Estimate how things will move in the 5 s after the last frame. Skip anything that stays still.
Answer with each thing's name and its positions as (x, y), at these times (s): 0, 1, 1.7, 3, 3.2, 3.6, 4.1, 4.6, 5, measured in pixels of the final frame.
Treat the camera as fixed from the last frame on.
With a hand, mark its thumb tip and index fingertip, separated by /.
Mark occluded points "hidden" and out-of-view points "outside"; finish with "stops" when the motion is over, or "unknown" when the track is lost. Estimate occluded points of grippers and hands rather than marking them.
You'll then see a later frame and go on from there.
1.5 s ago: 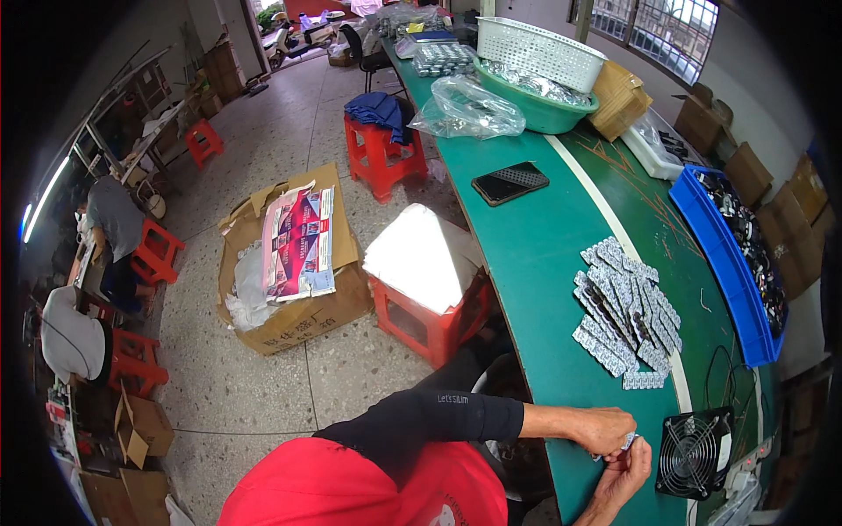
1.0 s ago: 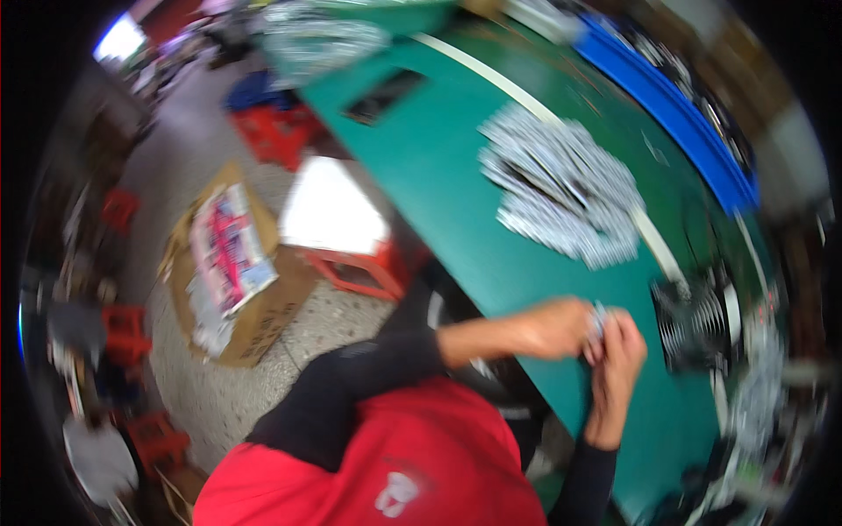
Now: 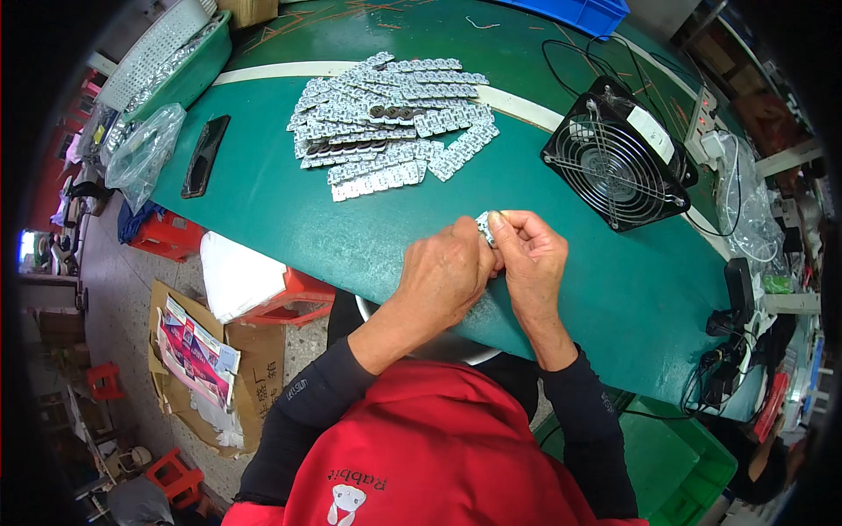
short white circuit board strip: (484, 229) (478, 229) (476, 234) (484, 226) (486, 232) (486, 228) (490, 231) (473, 236) (458, 243)
left hand: (485, 243)/(466, 249) (492, 230)/(487, 244) (495, 229)/(489, 245) (485, 237)/(483, 230) (486, 245)/(481, 249) (478, 239)/(473, 238) (488, 243)/(481, 244) (488, 238)/(484, 267) (478, 247)/(480, 245)
right hand: (493, 217)/(489, 221) (503, 214)/(500, 207) (496, 221)/(485, 224) (502, 215)/(496, 218) (501, 213)/(490, 224) (498, 215)/(492, 223) (510, 210)/(505, 210) (495, 229)/(485, 235) (493, 217)/(489, 220)

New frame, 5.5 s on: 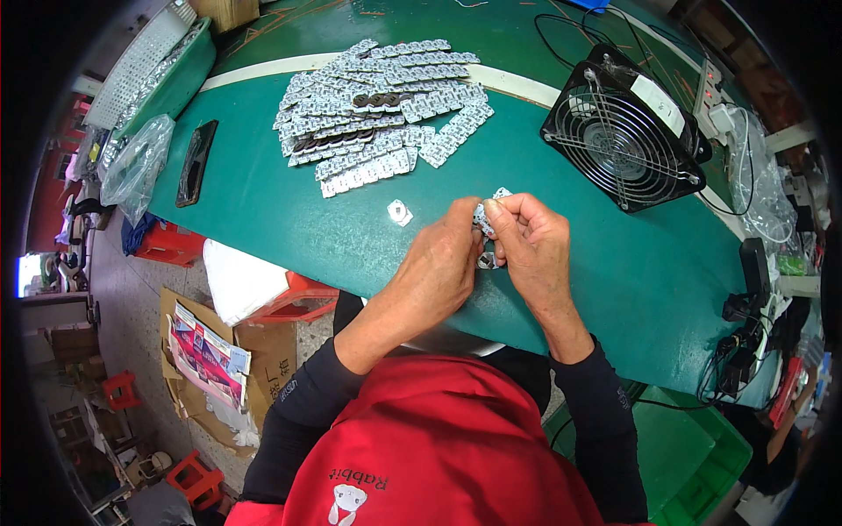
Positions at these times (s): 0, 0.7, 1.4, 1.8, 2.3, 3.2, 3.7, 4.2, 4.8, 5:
long white circuit board strip: (370, 174) (370, 174) (370, 174) (370, 174) (370, 174) (370, 174) (370, 174) (391, 164) (423, 183) (428, 211)
short white circuit board strip: (483, 220) (487, 216) (476, 228) (483, 221) (487, 215) (476, 220) (485, 223) (481, 219) (492, 199) (500, 194)
left hand: (471, 239)/(476, 197) (484, 238)/(488, 201) (473, 235)/(483, 227) (480, 230)/(482, 246) (479, 225)/(479, 224) (475, 219)/(491, 208) (484, 218)/(502, 204) (386, 168)/(382, 139) (435, 200)/(443, 153) (476, 227)/(468, 166)
right hand: (490, 206)/(487, 217) (497, 206)/(498, 205) (487, 219)/(481, 224) (495, 203)/(487, 216) (500, 202)/(494, 213) (502, 198)/(496, 199) (493, 212)/(486, 217) (486, 215)/(483, 220) (502, 187)/(491, 198) (515, 183)/(501, 191)

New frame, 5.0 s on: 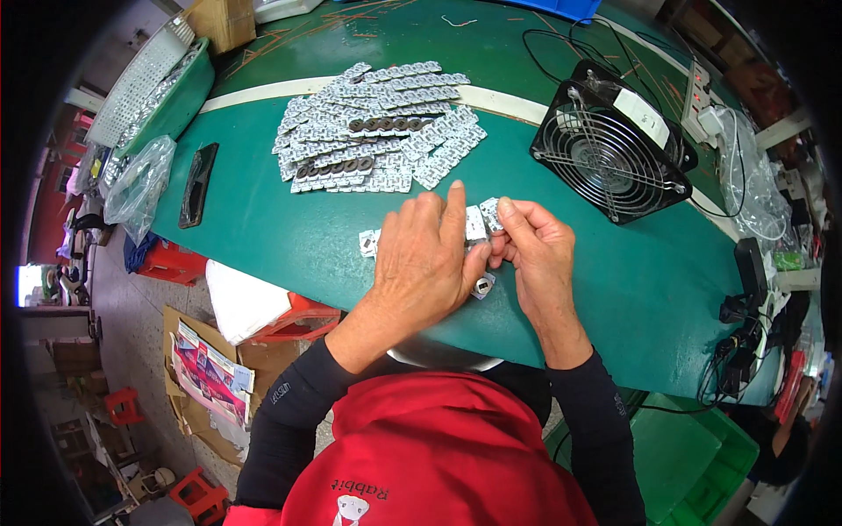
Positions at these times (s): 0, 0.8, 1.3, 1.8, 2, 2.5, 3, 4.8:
long white circuit board strip: (424, 233) (407, 240) stops
short white circuit board strip: (492, 214) (491, 225) (492, 227) (485, 243) (478, 247) (483, 241) (484, 238) (477, 245)
silver coin cell battery: hidden hidden hidden (513, 213) (490, 230) (497, 227) (502, 227) hidden
left hand: (471, 246)/(461, 188) (472, 244)/(475, 211) (479, 252)/(480, 223) (483, 251)/(474, 240) (480, 253)/(472, 234) (486, 257)/(492, 221) (482, 252)/(488, 219) (463, 260)/(450, 264)
right hand: (506, 202)/(493, 211) (499, 213)/(490, 216) (498, 217)/(490, 223) (517, 214)/(512, 211) (497, 225)/(491, 225) (511, 218)/(494, 227) (513, 221)/(497, 223) (486, 234)/(484, 247)

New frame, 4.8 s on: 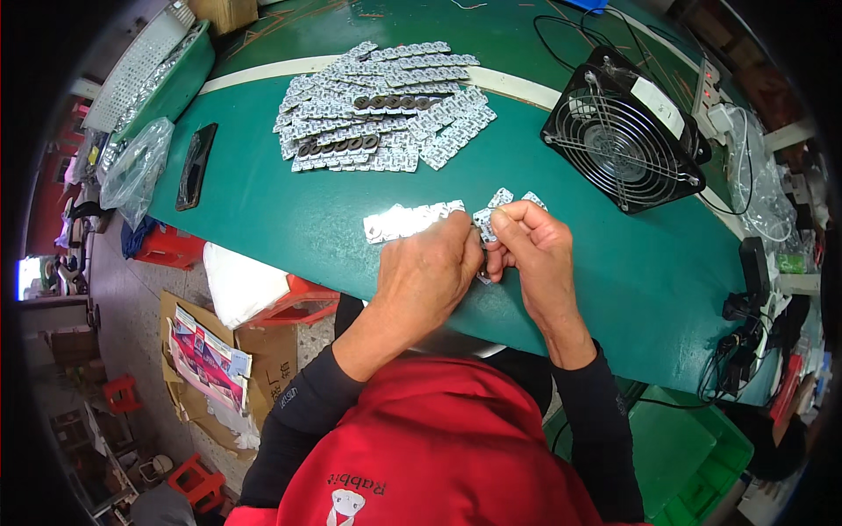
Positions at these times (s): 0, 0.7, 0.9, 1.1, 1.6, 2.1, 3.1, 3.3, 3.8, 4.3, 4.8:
silver coin cell battery: hidden (528, 193) (495, 210) hidden hidden hidden (496, 217) hidden hidden hidden hidden
left hand: (469, 239)/(456, 243) (485, 220)/(488, 237) (489, 229)/(478, 247) (484, 241)/(485, 251) (479, 244)/(472, 259) (467, 232)/(453, 236) (475, 238)/(477, 234) (474, 245)/(487, 246) (484, 244)/(470, 259) (484, 241)/(464, 247) (486, 237)/(466, 246)
right hand: (494, 213)/(491, 226) (532, 197)/(524, 199) (506, 208)/(499, 211) (498, 217)/(489, 222) (497, 212)/(487, 224) (491, 217)/(487, 227) (507, 212)/(501, 215) (492, 224)/(483, 231) (495, 212)/(486, 226) (496, 212)/(490, 222) (498, 211)/(491, 219)

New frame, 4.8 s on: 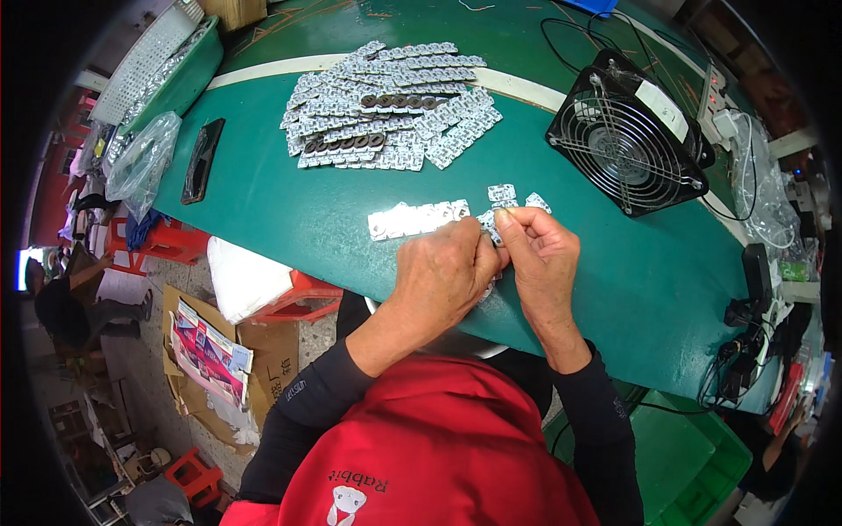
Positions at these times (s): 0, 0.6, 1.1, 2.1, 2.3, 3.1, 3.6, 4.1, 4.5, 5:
short white circuit board strip: (489, 226) (490, 224) (484, 224) (507, 229) (487, 230) (481, 218) (515, 210) (519, 205) (491, 225) (483, 234)
left hand: (489, 241)/(469, 250) (482, 237)/(466, 248) (480, 232)/(485, 219) (494, 244)/(494, 252) (481, 241)/(483, 245) (478, 238)/(465, 236) (504, 216)/(504, 228) (517, 231)/(512, 231) (493, 228)/(497, 234) (482, 242)/(473, 269)
right hand: (501, 215)/(494, 223) (502, 214)/(498, 213) (513, 211)/(513, 202) (524, 210)/(516, 215) (506, 210)/(494, 221) (499, 207)/(490, 212) (538, 195)/(528, 203) (537, 202)/(529, 205) (507, 213)/(495, 216) (498, 214)/(489, 227)

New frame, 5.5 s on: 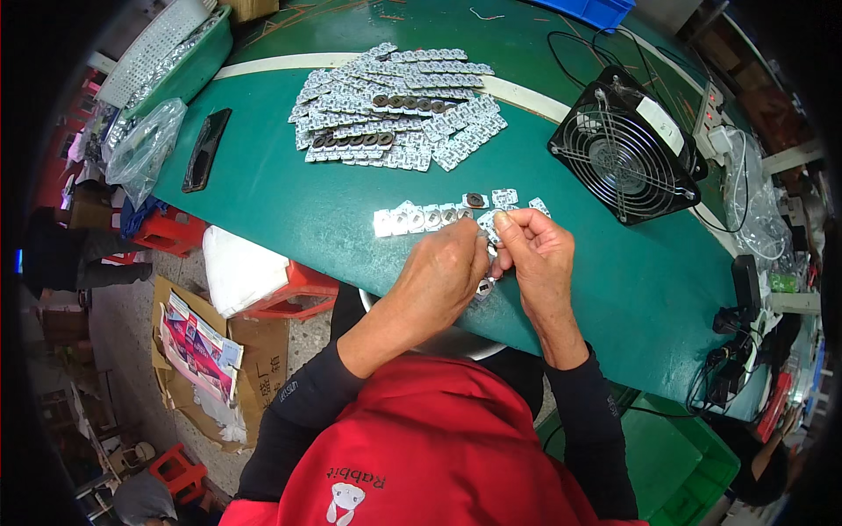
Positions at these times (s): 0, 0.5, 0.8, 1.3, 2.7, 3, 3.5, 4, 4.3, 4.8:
long white circuit board strip: (422, 220) (422, 220) (422, 220) (422, 220) (422, 220) (422, 220) (422, 220) (422, 220) (436, 214) (471, 233)
short white circuit board strip: (488, 227) (490, 227) (491, 227) (491, 232) (492, 237) (492, 235) (490, 232) (506, 232) (490, 229) hidden
silver coin cell battery: hidden hidden hidden (504, 222) hidden hidden (502, 220) (513, 212) (520, 204) (503, 214)
left hand: (485, 243)/(470, 251) (482, 242)/(471, 247) (489, 246)/(477, 251) (494, 233)/(497, 261) (482, 245)/(467, 260) (483, 246)/(471, 253) (487, 239)/(491, 269) (491, 235)/(486, 242) (435, 231)/(438, 205) (464, 245)/(473, 230)
right hand: (500, 216)/(494, 226) (503, 218)/(496, 224) (506, 216)/(499, 218) (514, 222)/(503, 224) (503, 226)/(494, 234) (505, 225)/(496, 232) (501, 232)/(502, 226) (513, 222)/(518, 213) (524, 214)/(526, 205) (515, 211)/(512, 209)

